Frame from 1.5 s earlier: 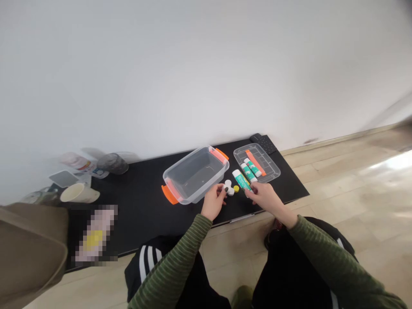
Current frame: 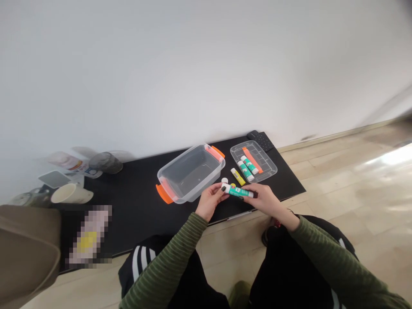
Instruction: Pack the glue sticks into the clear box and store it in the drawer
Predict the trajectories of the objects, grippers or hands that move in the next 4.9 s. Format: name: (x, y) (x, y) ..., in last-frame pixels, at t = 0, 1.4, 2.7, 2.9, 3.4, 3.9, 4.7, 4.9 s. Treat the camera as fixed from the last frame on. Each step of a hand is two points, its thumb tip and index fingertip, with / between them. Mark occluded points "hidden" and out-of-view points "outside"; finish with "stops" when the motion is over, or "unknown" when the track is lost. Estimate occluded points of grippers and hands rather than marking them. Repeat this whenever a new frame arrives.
green and white glue stick: (245, 171) (245, 171) (239, 183) (239, 182) (238, 184) (238, 185) (241, 179) (246, 170)
white glue cap: (227, 188) (231, 174) stops
white glue cap: hidden (226, 191) (224, 180) (225, 181) (225, 183) (225, 183) (235, 171) (241, 164)
right hand: (245, 197)/(241, 191) (240, 183)/(244, 182) (245, 188)/(241, 181) (246, 186)/(240, 180) (246, 188)/(241, 180) (246, 190)/(241, 182) (245, 186)/(245, 186) (249, 177)/(252, 177)

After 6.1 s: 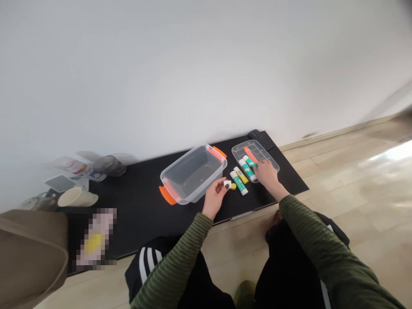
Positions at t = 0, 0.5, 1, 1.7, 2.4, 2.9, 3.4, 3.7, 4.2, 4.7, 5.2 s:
green and white glue stick: (250, 163) (246, 168) (244, 183) (240, 191) (242, 194) (255, 164) (253, 166) (255, 169) stops
yellow glue stick: (241, 175) (241, 175) (241, 175) (241, 175) (241, 175) (241, 175) (241, 175) (241, 175) (238, 174) (239, 173) (240, 189)
white glue cap: (227, 184) (225, 181) (228, 184) (229, 188) (232, 188) (251, 160) stops
yellow glue cap: (233, 186) (233, 186) hidden hidden hidden (234, 185) (231, 188) (230, 188) (227, 188) (223, 182) (227, 184)
left hand: (230, 186)/(227, 180) (221, 181)/(225, 180) (224, 182)/(226, 181) (227, 187)/(228, 182) (230, 186)/(231, 180) (235, 195)/(238, 185) (231, 192)/(234, 189) (229, 192)/(233, 187) (228, 192)/(229, 186) (223, 182)/(224, 180) (226, 184)/(227, 182)
right hand: (254, 167)/(256, 167) (253, 171)/(251, 167) (250, 189)/(246, 181) (247, 195)/(241, 188) (243, 196)/(241, 196) (258, 169)/(260, 168) (256, 169)/(258, 168) (249, 169)/(248, 169) (240, 176)/(243, 175) (242, 177)/(243, 175) (243, 193)/(240, 189)

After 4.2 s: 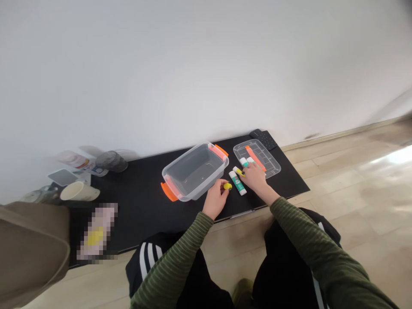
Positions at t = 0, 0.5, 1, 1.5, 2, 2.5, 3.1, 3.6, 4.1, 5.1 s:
clear plastic box with orange latches: (195, 172) (195, 172) (195, 172) (195, 172) (195, 172) (195, 172) (202, 177) (212, 187) (206, 184) (208, 182)
yellow glue stick: (239, 173) (241, 172) (241, 188) (241, 189) (237, 190) (236, 188) (233, 183) (200, 195) (194, 199) (199, 207)
yellow glue cap: (228, 186) (224, 181) (228, 183) (230, 184) (230, 186) (226, 178) (227, 173) (194, 191) (191, 196) (192, 202)
left hand: (229, 190)/(229, 185) (224, 180)/(225, 179) (228, 182)/(228, 180) (230, 185)/(231, 181) (231, 187)/(231, 181) (206, 181)/(202, 167) (176, 184)/(174, 173) (181, 192)/(173, 181) (179, 191)/(171, 185) (181, 189)/(176, 185)
right hand: (241, 175)/(244, 174) (243, 176)/(244, 174) (243, 192)/(241, 187) (242, 194)/(239, 188) (240, 196)/(237, 192) (239, 190)/(235, 190) (235, 186)/(232, 182) (206, 198)/(207, 193) (199, 199)/(199, 198) (242, 180)/(245, 178)

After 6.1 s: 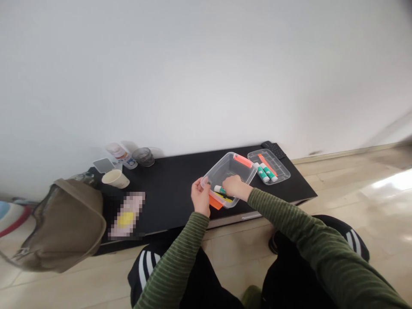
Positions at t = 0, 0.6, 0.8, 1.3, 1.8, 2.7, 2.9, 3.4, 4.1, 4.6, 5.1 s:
green and white glue stick: (261, 173) (261, 173) (261, 173) (261, 173) (261, 173) (261, 173) (261, 173) (261, 172) (263, 165) (229, 179) (232, 185)
green and white glue stick: (269, 173) (269, 173) (269, 173) (268, 172) (260, 156) (228, 190) stops
white glue cap: (256, 166) (256, 166) (256, 166) (256, 166) (256, 166) (256, 166) (256, 166) (257, 166) (260, 157) (223, 176) (226, 181)
white glue cap: (263, 166) (263, 166) (263, 166) (262, 166) (256, 147) (221, 184) stops
right hand: (228, 193)/(226, 191) (248, 160)/(245, 160) (269, 164)/(267, 163) (270, 176)/(271, 174) (261, 163)/(259, 161) (234, 194)/(231, 189) (232, 182)/(231, 181) (263, 171)/(263, 170) (263, 166)/(263, 169) (233, 182)/(236, 180) (239, 189)/(236, 185)

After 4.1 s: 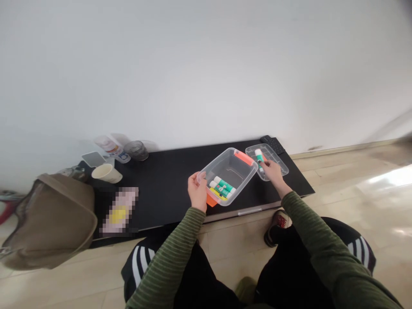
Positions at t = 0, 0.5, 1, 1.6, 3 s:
clear lid with orange handle: (267, 161) (267, 161) (267, 161) (265, 162) (278, 137)
green and white glue stick: (261, 160) (226, 174) (228, 181) (231, 181) (245, 175)
yellow glue stick: (219, 195) (219, 194) (219, 195) (218, 194) (217, 185)
white glue cap: (213, 184) (213, 184) (213, 184) (214, 184) (220, 174)
white glue cap: (258, 152) (219, 172) (223, 176) (223, 175) (242, 169)
white glue cap: (218, 179) (218, 180) (218, 180) (219, 179) (225, 173)
yellow glue cap: (212, 191) (213, 190) (213, 190) (213, 190) (216, 179)
left hand: (206, 178)/(200, 174) (206, 179)/(201, 173) (206, 180)/(201, 174) (208, 175)/(204, 171) (212, 164)/(211, 158)
right hand: (261, 161)/(261, 164) (230, 178)/(233, 176) (236, 184)/(233, 181) (263, 166)/(259, 165) (299, 150)/(308, 148)

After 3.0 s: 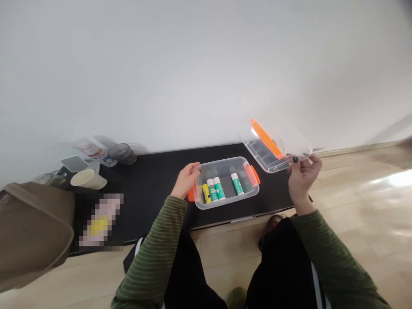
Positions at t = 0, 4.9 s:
clear plastic box with orange latches: (225, 182) (225, 191)
clear lid with orange handle: (274, 143) (225, 183)
green and white glue stick: (212, 191) (214, 201)
green and white glue stick: (237, 184) (239, 194)
green and white glue stick: (220, 189) (221, 199)
left hand: (202, 171)/(202, 164) (202, 193)/(197, 184)
right hand: (296, 159)/(306, 156) (242, 220)/(243, 221)

